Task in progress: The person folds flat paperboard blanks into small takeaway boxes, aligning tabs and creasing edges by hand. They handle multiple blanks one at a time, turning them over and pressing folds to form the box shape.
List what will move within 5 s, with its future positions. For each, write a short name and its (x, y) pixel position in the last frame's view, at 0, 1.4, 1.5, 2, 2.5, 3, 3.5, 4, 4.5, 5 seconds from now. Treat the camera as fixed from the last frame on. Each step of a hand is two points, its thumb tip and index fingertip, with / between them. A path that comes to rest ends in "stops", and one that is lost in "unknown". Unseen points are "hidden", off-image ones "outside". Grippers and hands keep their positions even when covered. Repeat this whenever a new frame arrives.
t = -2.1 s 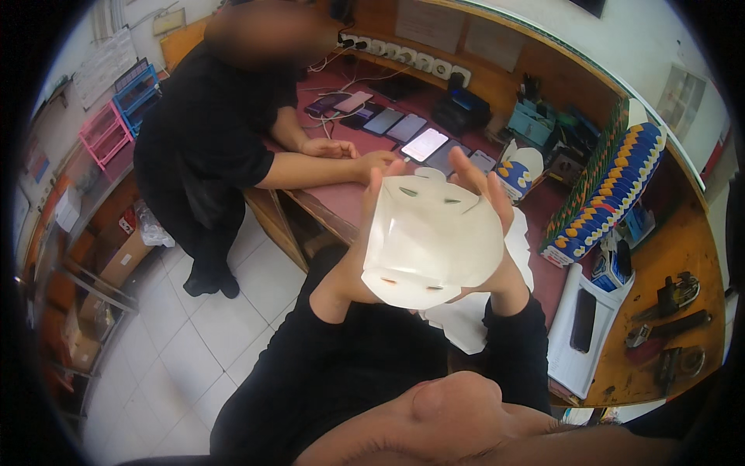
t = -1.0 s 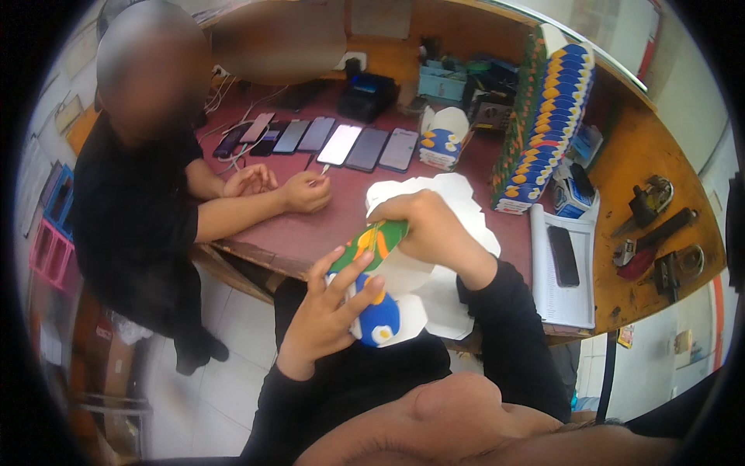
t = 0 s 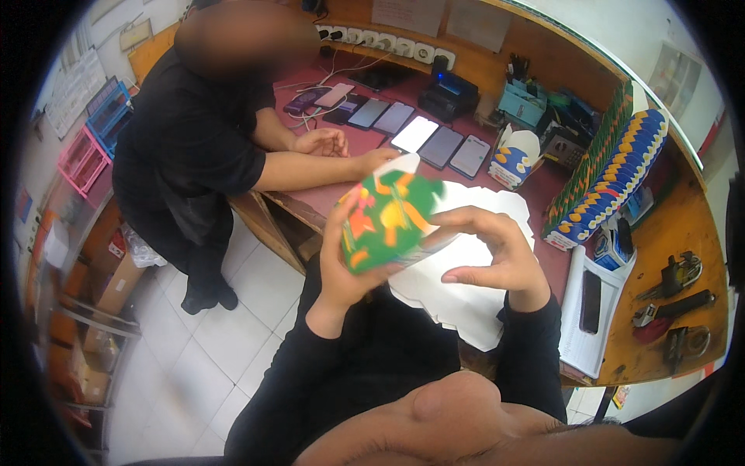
folded green and blue takeaway box: (390, 219) (496, 129) (547, 97) (522, 136) (519, 132) (521, 138) (516, 135) (516, 141) stops
left hand: (404, 264)/(360, 194) (428, 272)/(370, 176) (411, 271)/(355, 185) (354, 272)/(314, 215) (356, 272)/(326, 222) (360, 276)/(332, 227) (355, 278)/(327, 230) (397, 255)/(395, 199) (503, 194)/(492, 131) (500, 196)/(486, 133)
right hand: (449, 275)/(439, 224) (522, 185)/(512, 168) (552, 146)/(543, 131) (532, 152)/(527, 137) (533, 149)/(527, 135) (536, 151)/(531, 137) (532, 150)/(526, 136) (523, 158)/(523, 147) (531, 171)/(534, 166) (534, 172)/(532, 166)

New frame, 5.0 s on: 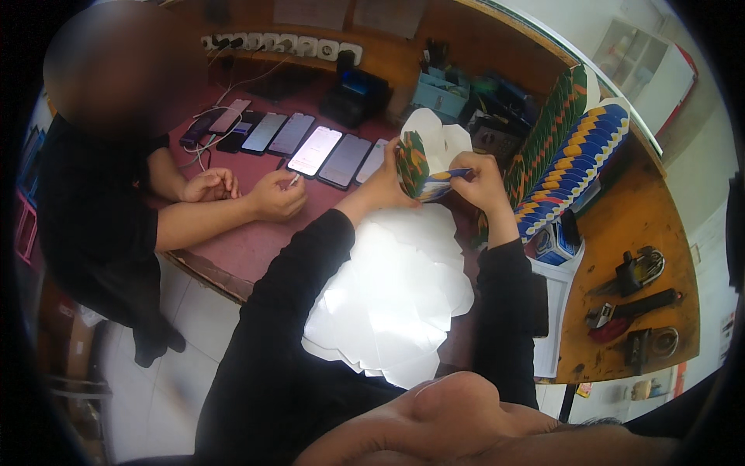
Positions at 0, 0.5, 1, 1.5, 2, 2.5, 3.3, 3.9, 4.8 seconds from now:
folded green and blue takeaway box: (432, 151) (439, 157) (436, 155) (440, 156) (439, 150) (461, 159) stops
short stack of nested takeaway boxes: (426, 181) (429, 184) (429, 185) (433, 187) (432, 184) (453, 200) stops
paperboard box blank with red, yellow and blue print: (390, 291) (390, 291) (390, 291) (390, 291) (390, 291) (385, 294) (383, 307) (368, 349) (388, 350)
left hand: (420, 207)/(397, 137) (419, 208)/(408, 133) (412, 205)/(407, 124) (413, 200)/(423, 123) (412, 182)/(417, 120) (354, 263)/(363, 217) (346, 237)/(345, 211) (318, 248)/(325, 226) (279, 304)/(312, 298)
right hand: (456, 178)/(453, 172) (448, 175)/(450, 170) (459, 178)/(458, 174) (439, 174)/(442, 165) (430, 175)/(435, 150) (404, 231)/(404, 188) (450, 236)/(454, 215) (469, 289)/(431, 292) (424, 248)/(431, 203)

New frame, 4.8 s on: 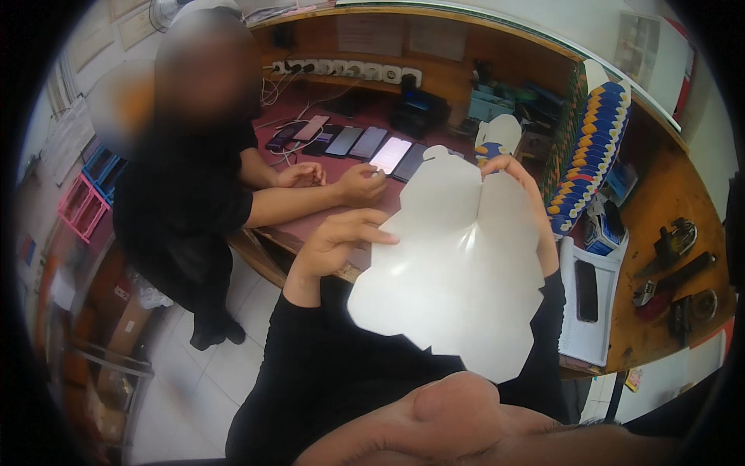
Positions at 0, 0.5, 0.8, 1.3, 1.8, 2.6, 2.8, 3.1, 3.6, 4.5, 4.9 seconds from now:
paperboard box blank with red, yellow and blue print: (452, 266) (439, 253) (404, 250) (422, 261) (470, 231) (467, 210) (466, 215) (462, 223) (446, 262) (412, 204) (402, 217)
left hand: (363, 251)/(393, 237) (386, 236)/(379, 221) (369, 206)/(363, 192) (374, 223)/(380, 215) (363, 212)/(356, 185) (415, 267)/(439, 250) (409, 266)/(431, 251) (405, 266)/(424, 255) (428, 315)/(435, 325) (371, 252)/(360, 234) (356, 255)/(346, 249)
right hand: (478, 205)/(482, 172) (456, 199)/(461, 184) (445, 195)/(452, 176) (444, 189)/(437, 199) (491, 152)/(480, 161) (510, 171)/(513, 185) (514, 191)/(520, 201) (513, 213)/(520, 221) (493, 218)/(503, 228) (447, 277)/(447, 272) (515, 202)/(496, 200)

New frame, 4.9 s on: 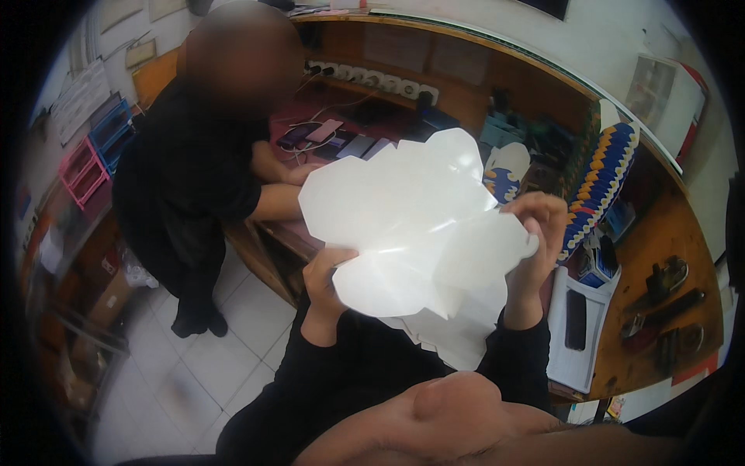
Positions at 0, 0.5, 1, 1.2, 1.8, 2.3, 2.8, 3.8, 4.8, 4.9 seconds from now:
paperboard box blank with red, yellow and blue print: (417, 227) (416, 239) (426, 230) (422, 227) (427, 235) (479, 263) (440, 283) (415, 284) (342, 268) (335, 269)
left hand: (362, 261)/(352, 254) (365, 278)/(350, 264) (374, 273)/(366, 254) (370, 255)/(355, 235) (382, 266)/(379, 243) (409, 299)/(417, 263) (379, 280)/(398, 277) (380, 279)/(383, 277) (322, 284)/(317, 272) (322, 284)/(318, 271)
right hand: (525, 226)/(506, 222) (505, 248)/(489, 233) (480, 242)/(482, 222) (479, 242)/(479, 217) (479, 225)/(479, 214) (487, 203)/(495, 181) (454, 223)/(453, 199) (439, 232)/(441, 206) (389, 214)/(387, 202) (378, 213)/(378, 203)

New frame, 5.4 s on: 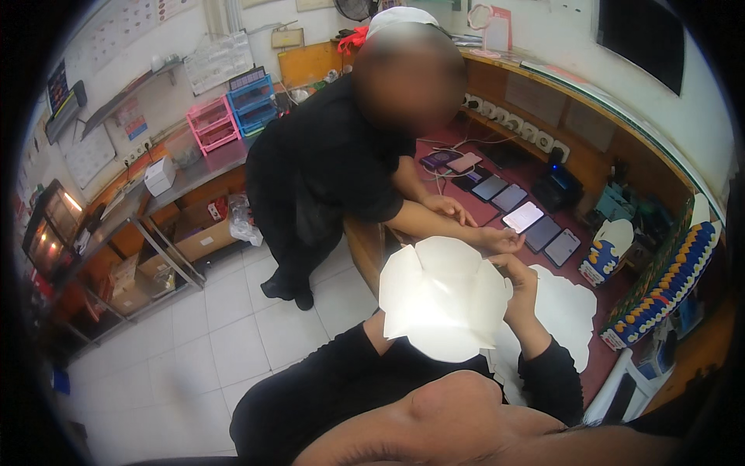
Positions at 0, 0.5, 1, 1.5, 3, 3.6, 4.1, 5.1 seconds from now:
paperboard box blank with red, yellow and blue print: (442, 301) (385, 307) (376, 327) (389, 329) (480, 290) (509, 232) (518, 253) (500, 279)
left hand: (448, 288)/(448, 275) (419, 302)/(419, 288) (394, 331)/(395, 315) (413, 324)/(417, 308) (476, 252)/(478, 234) (453, 236)/(450, 237) (478, 249)/(470, 254) (511, 287)/(511, 256)
right hand: (484, 274)/(484, 263) (446, 225)/(434, 194) (442, 210)/(434, 203) (643, 312)/(663, 273) (530, 267)/(522, 249) (606, 261)/(611, 233) (551, 293)/(547, 278) (534, 296)/(531, 302)

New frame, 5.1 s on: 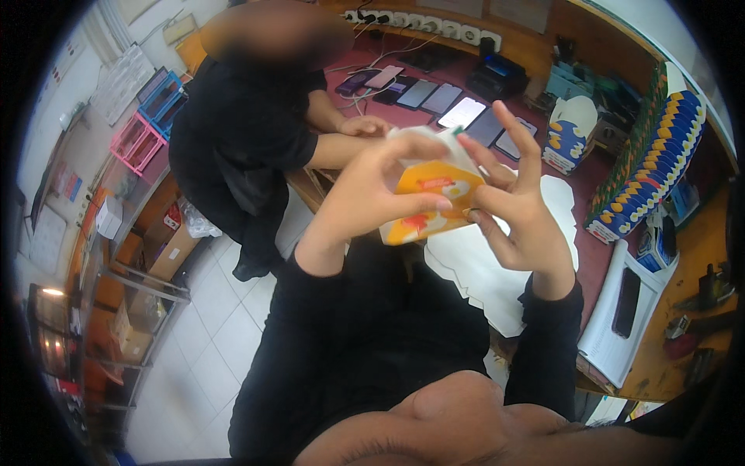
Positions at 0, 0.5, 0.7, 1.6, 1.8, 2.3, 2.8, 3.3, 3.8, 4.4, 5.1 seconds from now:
paperboard box blank with red, yellow and blue print: (428, 192) (431, 194) (434, 192) (436, 204) (436, 189) (430, 148) (439, 151) (446, 146) (420, 150) (438, 164) (484, 211)
left hand: (444, 198)/(435, 160) (447, 194)/(443, 178) (449, 198)/(446, 177) (453, 221)/(459, 201) (462, 235)/(469, 213) (411, 143)/(413, 117) (441, 176)/(437, 143) (436, 173)/(433, 143) (437, 197)/(428, 146) (401, 141)/(415, 121) (427, 175)/(406, 143)
right hand: (482, 202)/(478, 211) (477, 212)/(469, 195) (475, 218)/(474, 208) (464, 234)/(490, 142) (468, 239)/(492, 134) (443, 218)/(445, 207) (476, 203)/(486, 211) (482, 207)/(496, 218) (469, 206)/(500, 172) (483, 235)/(518, 131) (500, 208)/(478, 202)

